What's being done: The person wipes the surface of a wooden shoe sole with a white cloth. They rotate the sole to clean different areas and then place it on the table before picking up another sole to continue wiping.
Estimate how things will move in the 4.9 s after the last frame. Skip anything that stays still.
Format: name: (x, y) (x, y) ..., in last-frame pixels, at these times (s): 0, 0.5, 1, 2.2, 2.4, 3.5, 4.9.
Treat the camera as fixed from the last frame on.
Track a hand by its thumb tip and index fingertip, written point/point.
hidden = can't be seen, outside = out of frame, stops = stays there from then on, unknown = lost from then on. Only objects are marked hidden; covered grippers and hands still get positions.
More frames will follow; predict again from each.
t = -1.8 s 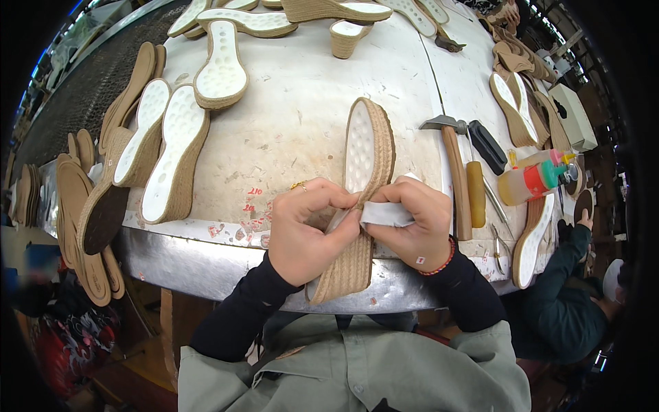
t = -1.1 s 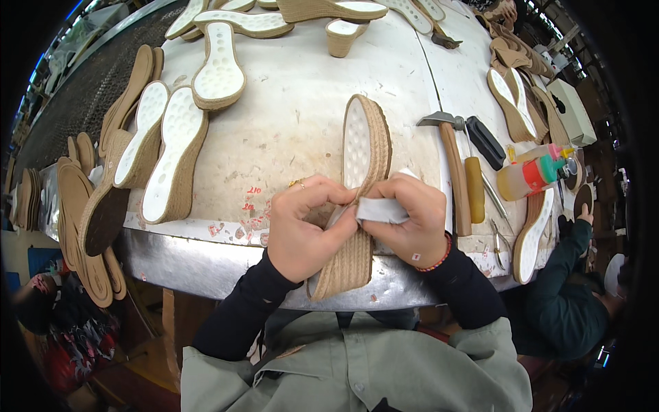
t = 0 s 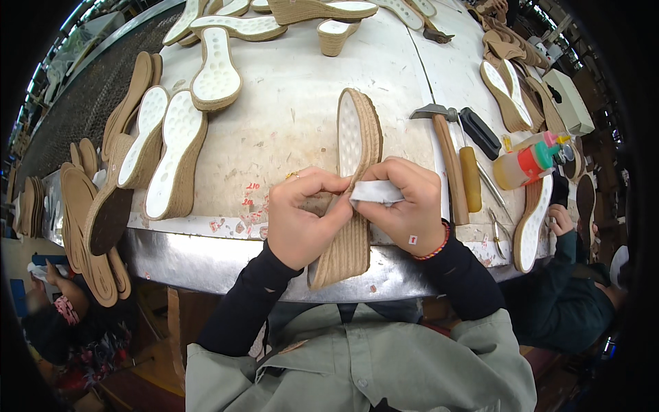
white cloth: (375, 192) (371, 195) (374, 194) (383, 188) (385, 190) (383, 192) (379, 179)
left hand: (348, 198)/(346, 186) (349, 198)/(351, 179) (351, 198)/(353, 181) stops
right hand: (361, 199)/(371, 184) (356, 200)/(364, 183) (358, 202)/(366, 183) (366, 194)/(376, 185) (367, 195)/(378, 185) (363, 195)/(374, 182) (370, 184)/(379, 175)

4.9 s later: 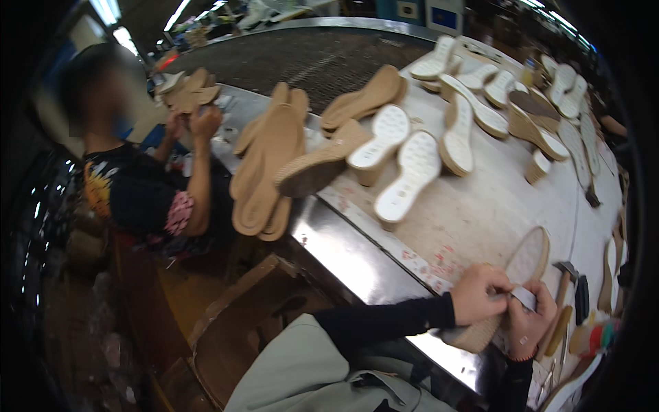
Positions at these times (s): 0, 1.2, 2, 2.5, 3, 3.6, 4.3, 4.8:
white cloth: (523, 298) (529, 295) (530, 297) (528, 300) (544, 301) (524, 306) stops
right hand: (516, 298)/(525, 296) (521, 297)/(527, 295) (521, 299)/(529, 297) (519, 299)/(526, 299) (553, 287)/(551, 280) (518, 304)/(524, 302) stops

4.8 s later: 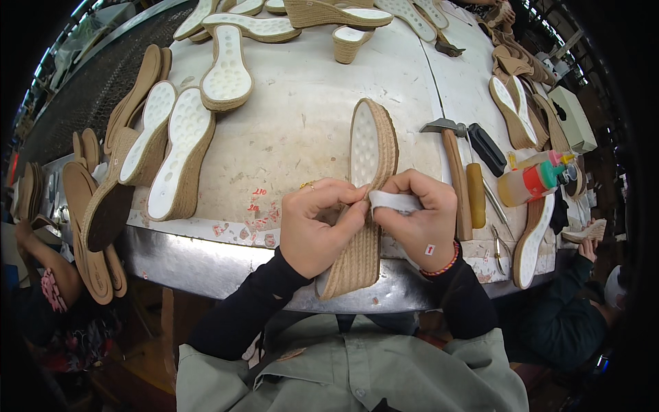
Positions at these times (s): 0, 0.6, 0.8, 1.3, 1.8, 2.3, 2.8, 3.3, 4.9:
tan wedge shoe sole: (366, 198) (365, 197) (365, 197) (362, 198) (351, 201) (334, 200) (342, 202) (347, 206) (350, 210)
white cloth: (393, 202) (390, 200) (392, 199) (387, 197) (515, 242) (528, 221) (538, 227) (401, 205) (376, 213)
left hand: (362, 207)/(365, 194) (358, 205)/(361, 194) (360, 206)/(360, 194) (356, 200)/(355, 190) (354, 136)/(332, 105) (336, 111)/(325, 90) (329, 106)/(327, 88) (354, 119)/(344, 103) (366, 126)/(351, 109)
right hand: (377, 207)/(388, 197) (374, 206)/(386, 198) (373, 206)/(385, 198) (380, 198)/(393, 192) (538, 215)/(534, 204) (557, 159)/(556, 170) (577, 175)/(575, 181) (390, 210)/(391, 193) (359, 217)/(364, 200)

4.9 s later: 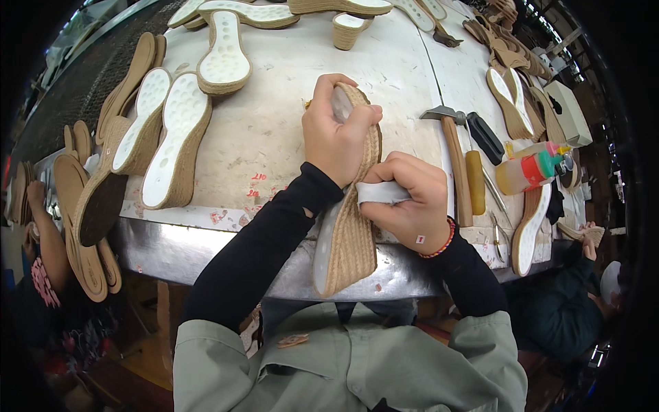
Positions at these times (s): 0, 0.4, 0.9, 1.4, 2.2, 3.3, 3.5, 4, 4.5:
white cloth: (380, 193) (379, 190) (379, 189) (377, 188) (386, 183) (378, 189) (376, 187) (405, 175) (375, 188)
right hand: (362, 197)/(368, 179) (364, 194)/(372, 177) (365, 195)/(371, 177) (363, 195)/(370, 177) (372, 189)/(383, 179) (361, 194)/(371, 181) (360, 196)/(371, 179) (386, 188)/(394, 175) (361, 196)/(370, 183)

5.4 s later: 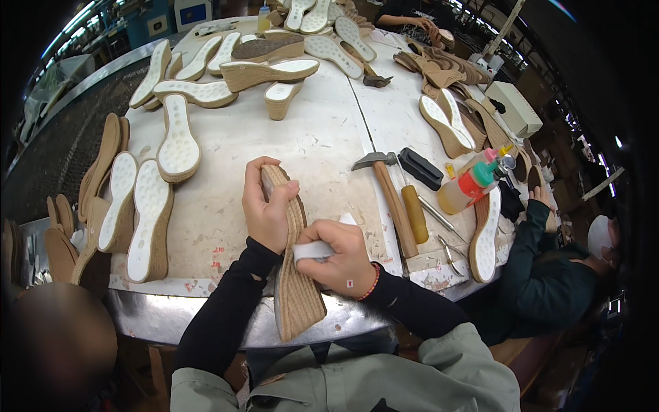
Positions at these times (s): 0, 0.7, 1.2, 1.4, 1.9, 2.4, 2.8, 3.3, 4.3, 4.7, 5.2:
white cloth: (312, 250) (313, 249) (326, 235) (316, 248) (314, 247) (309, 246) (320, 246) (317, 243) (306, 249) (309, 247) (309, 238)
left hand: (290, 185)/(279, 167) (290, 184)/(280, 166) (285, 180)/(274, 165) (285, 180)/(274, 164) (290, 180)/(276, 164) (291, 179)/(276, 163) (292, 178)/(278, 163) (287, 178)/(276, 162) (252, 177)/(242, 157) (266, 179)/(251, 165) (267, 176)/(250, 165)
right hand: (300, 258)/(306, 245) (301, 258)/(307, 246) (316, 237)/(321, 230) (306, 247)/(318, 231) (302, 247)/(313, 239) (299, 246)/(309, 241) (303, 249)/(313, 241) (309, 243)/(321, 236) (297, 256)/(302, 248) (297, 249)/(303, 245) (297, 245)/(302, 241)

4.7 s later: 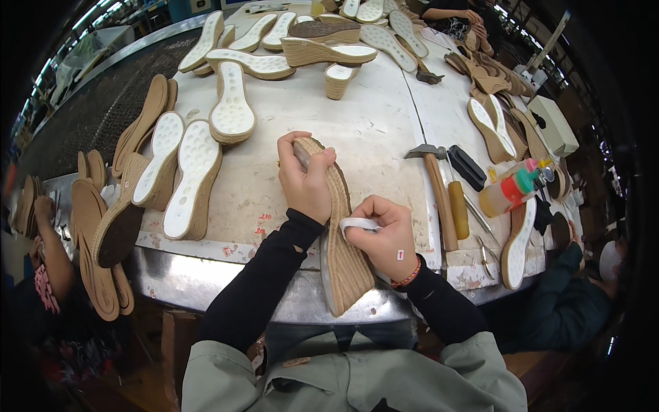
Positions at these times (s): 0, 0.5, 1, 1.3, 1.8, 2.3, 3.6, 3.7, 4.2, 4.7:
white cloth: (358, 225) (360, 215) (360, 207) (359, 214) (362, 195) (361, 208) (362, 225) (361, 204) (361, 222) (350, 206)
right hand: (346, 224)/(353, 222) (348, 220)/(352, 218) (349, 219)/(352, 216) (349, 219)/(351, 216) (350, 208)/(353, 205) (349, 213)/(353, 210) (349, 225)/(355, 223) (348, 214)/(354, 212) (349, 220)/(353, 216) (337, 210)/(343, 204)

